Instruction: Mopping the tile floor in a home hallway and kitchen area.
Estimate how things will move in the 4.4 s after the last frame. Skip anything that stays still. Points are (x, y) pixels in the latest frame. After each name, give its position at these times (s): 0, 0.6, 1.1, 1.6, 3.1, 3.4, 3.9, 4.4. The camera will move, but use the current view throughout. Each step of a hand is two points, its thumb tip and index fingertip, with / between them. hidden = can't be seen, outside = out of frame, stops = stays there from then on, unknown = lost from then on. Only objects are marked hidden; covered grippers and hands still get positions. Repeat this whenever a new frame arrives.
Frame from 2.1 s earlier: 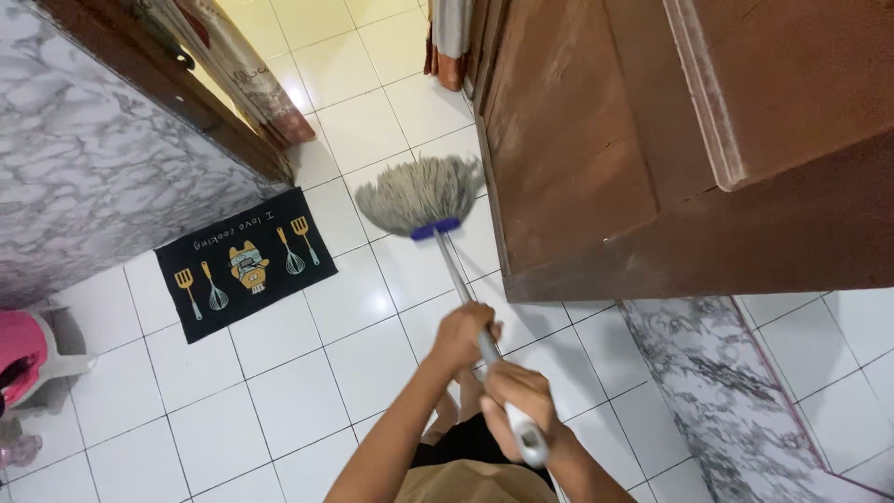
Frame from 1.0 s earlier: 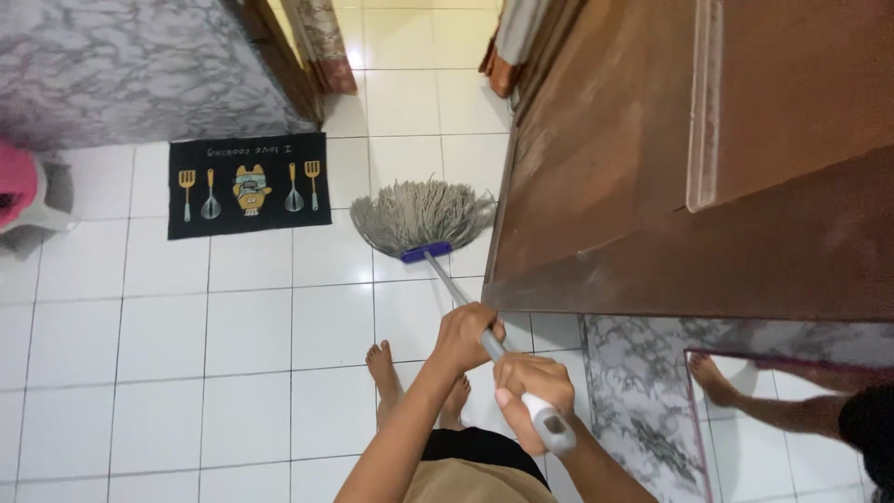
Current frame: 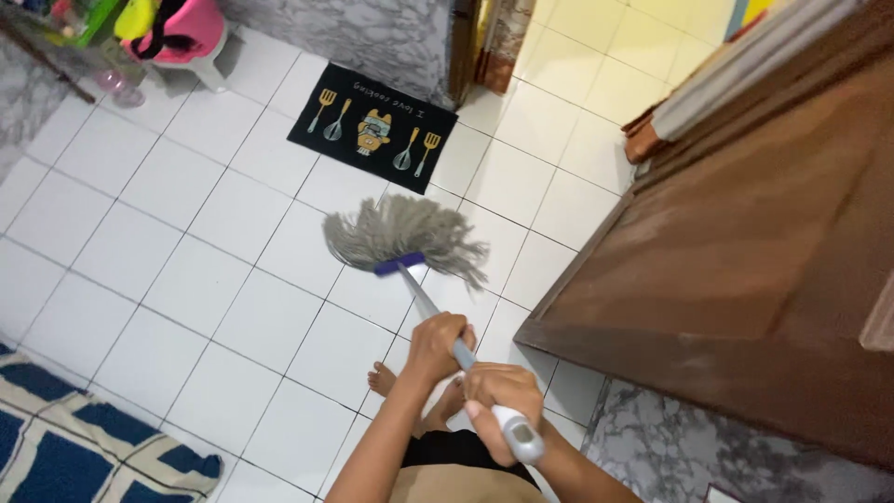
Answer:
string mop with gray handle: (412, 285) (330, 295) (260, 263) (229, 264) (136, 188) (101, 190) (79, 241) (116, 231)
left hand: (469, 328)/(458, 337) (405, 320)/(394, 334) (319, 290)/(312, 306) (318, 301)/(311, 314) (233, 231)/(230, 240) (188, 232)/(178, 242) (179, 285)/(164, 296) (219, 283)/(211, 289)
right hand: (472, 405)/(495, 413) (386, 394)/(411, 395) (299, 376)/(311, 370) (295, 382)/(307, 379) (201, 277)/(205, 270) (153, 292)/(160, 281) (97, 358)/(100, 352) (151, 341)/(156, 338)

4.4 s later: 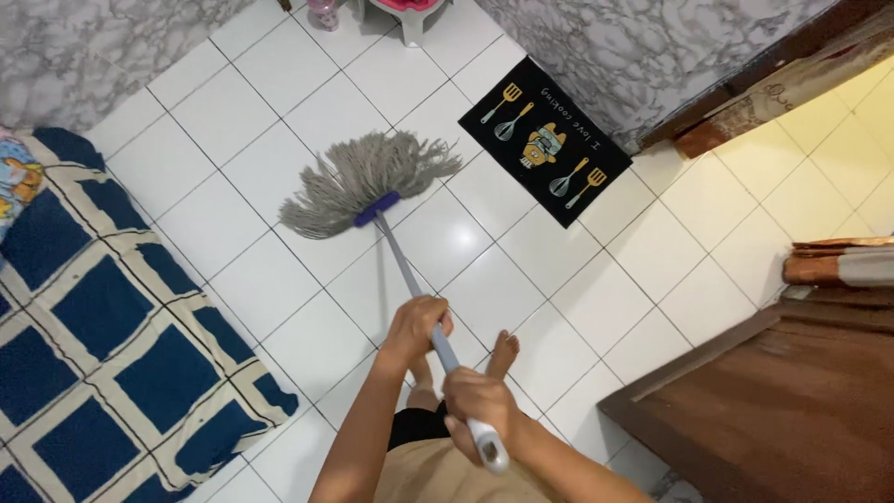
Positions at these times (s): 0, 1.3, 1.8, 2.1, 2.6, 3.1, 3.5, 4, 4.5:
string mop with gray handle: (397, 251) (480, 258) (480, 220) (455, 195) (481, 212) (477, 214) (513, 240) (488, 259) (467, 272)
left hand: (443, 317)/(437, 322) (529, 306)/(520, 311) (533, 267)/(530, 273) (507, 239)/(501, 246) (541, 226)/(538, 237) (525, 215)/(526, 225) (578, 230)/(579, 236) (541, 242)/(544, 249) (529, 260)/(529, 266)
right hand: (452, 415)/(463, 419) (589, 389)/(602, 391) (611, 335)/(618, 336) (574, 288)/(578, 292) (635, 265)/(655, 261) (624, 238)/(641, 235) (704, 249)/(721, 243) (664, 260)/(676, 258) (633, 283)/(645, 282)

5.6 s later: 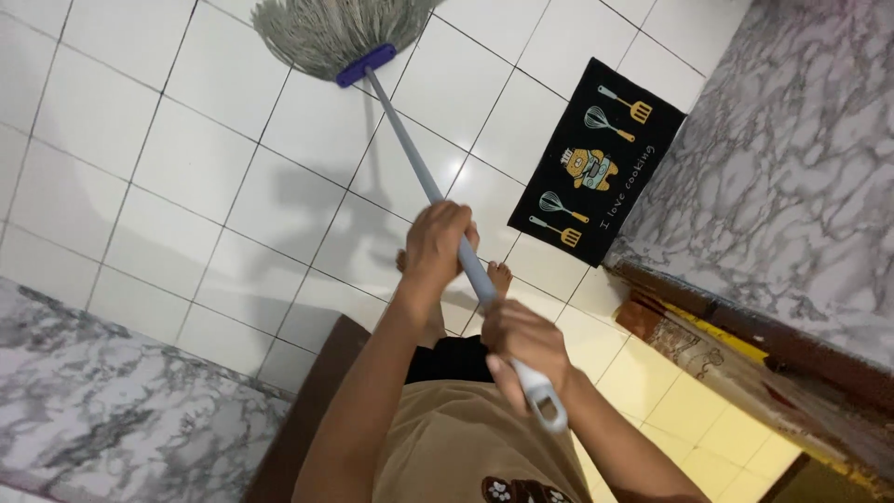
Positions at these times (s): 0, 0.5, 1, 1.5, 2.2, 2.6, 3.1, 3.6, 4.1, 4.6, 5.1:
string mop with gray handle: (407, 142) (440, 146) (464, 227) (422, 208) (423, 230) (419, 275) (429, 330) (433, 356) (442, 374) (461, 400) (464, 407)
left hand: (468, 227)/(462, 229) (480, 198)/(474, 201) (535, 293)/(530, 297) (470, 240)/(465, 243) (483, 270)/(478, 279) (483, 305)/(475, 306) (500, 352)/(497, 358) (498, 376)/(492, 384) (517, 389)/(514, 398) stops
right hand: (491, 350)/(502, 360) (507, 306)/(514, 311) (599, 426)/(608, 430) (521, 342)/(528, 346) (542, 388)/(546, 388) (535, 417)/(541, 418) (578, 484)/(596, 490) (561, 497)/(567, 501) outside outside outside

